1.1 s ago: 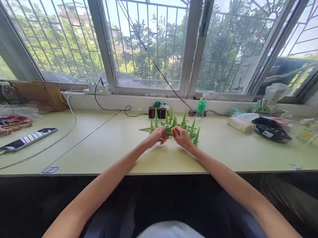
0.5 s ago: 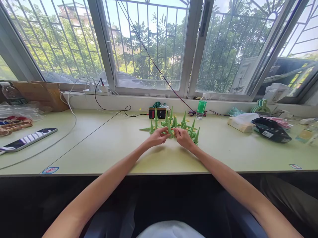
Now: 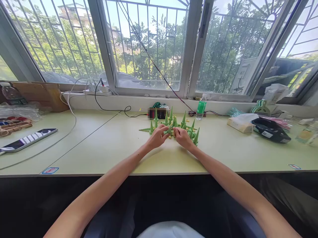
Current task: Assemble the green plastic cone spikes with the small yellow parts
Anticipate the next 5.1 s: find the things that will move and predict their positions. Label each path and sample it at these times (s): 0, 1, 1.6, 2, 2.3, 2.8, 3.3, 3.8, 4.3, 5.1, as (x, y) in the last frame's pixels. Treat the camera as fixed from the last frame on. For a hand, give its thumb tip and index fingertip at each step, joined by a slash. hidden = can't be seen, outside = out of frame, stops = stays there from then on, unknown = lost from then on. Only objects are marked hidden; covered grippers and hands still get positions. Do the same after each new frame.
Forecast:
green plastic cone spike: (169, 130) (171, 136) (171, 133) (170, 129) (169, 130) (170, 133) (169, 130) (169, 130) (170, 132) (171, 137)
left hand: (170, 134)/(171, 131) (172, 132)/(167, 139) (173, 134)/(172, 131) (171, 130)/(168, 136) (168, 125)/(171, 138) (170, 129)/(171, 137) (171, 135)/(171, 132) (172, 134)/(171, 132) (170, 127)/(169, 141) (171, 132)/(167, 139)

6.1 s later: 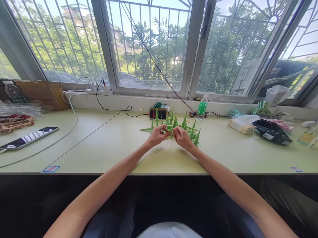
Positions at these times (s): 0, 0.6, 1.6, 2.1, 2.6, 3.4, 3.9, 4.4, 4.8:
left hand: (173, 133)/(170, 130) (169, 125)/(171, 138) (173, 134)/(169, 134) (169, 125)/(168, 141) (171, 128)/(172, 139) (173, 135)/(173, 132) (171, 130)/(169, 138) (171, 127)/(171, 139) (173, 132)/(167, 138)

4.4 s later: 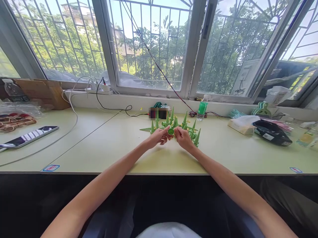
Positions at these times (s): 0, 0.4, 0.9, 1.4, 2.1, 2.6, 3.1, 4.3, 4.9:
left hand: (171, 126)/(171, 139) (173, 132)/(167, 138) (173, 135)/(173, 133) (171, 127)/(169, 134) (174, 134)/(168, 138) (173, 134)/(173, 129) (169, 124)/(170, 136) (172, 133)/(170, 128) (172, 130)/(169, 139)

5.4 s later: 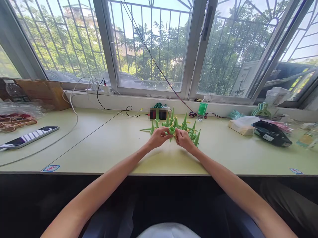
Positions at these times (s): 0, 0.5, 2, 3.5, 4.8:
right hand: (175, 128)/(177, 137) (173, 128)/(175, 135) (171, 134)/(176, 139) stops

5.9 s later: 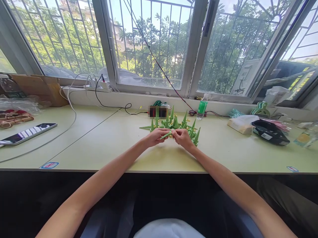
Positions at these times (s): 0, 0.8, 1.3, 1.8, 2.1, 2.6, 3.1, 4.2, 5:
green plastic cone spike: (167, 134) (167, 135) (167, 135) (163, 133) (165, 138) (165, 140) (164, 141) (167, 133) (166, 131)
small yellow plastic part: hidden hidden hidden hidden hidden (170, 136) (171, 136) (174, 127) (174, 127)
left hand: (171, 132)/(173, 132) (170, 131)/(173, 133) (171, 131)/(172, 132) (166, 132)/(166, 127) (166, 136)/(166, 132) (168, 136)/(166, 135) (168, 136)/(166, 136) (170, 125)/(170, 126) (169, 124)/(168, 125)
right hand: (171, 130)/(175, 139) (171, 130)/(175, 139) (171, 130)/(174, 139) (173, 133)/(171, 133) (172, 137)/(169, 134) (171, 137)/(170, 136) (172, 136)/(172, 137) (174, 128)/(174, 129) (176, 127)/(175, 129)

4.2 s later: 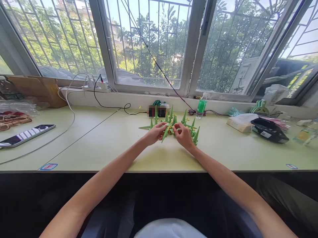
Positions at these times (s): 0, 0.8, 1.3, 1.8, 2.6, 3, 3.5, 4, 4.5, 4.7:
right hand: (173, 127)/(174, 129) (175, 126)/(174, 128) (174, 127)/(174, 128) (173, 128)/(173, 129) (170, 129)/(170, 130) (170, 129)/(171, 130) (171, 128)/(172, 132) (170, 129)/(171, 130) (172, 127)/(174, 135) (170, 129)/(171, 130)

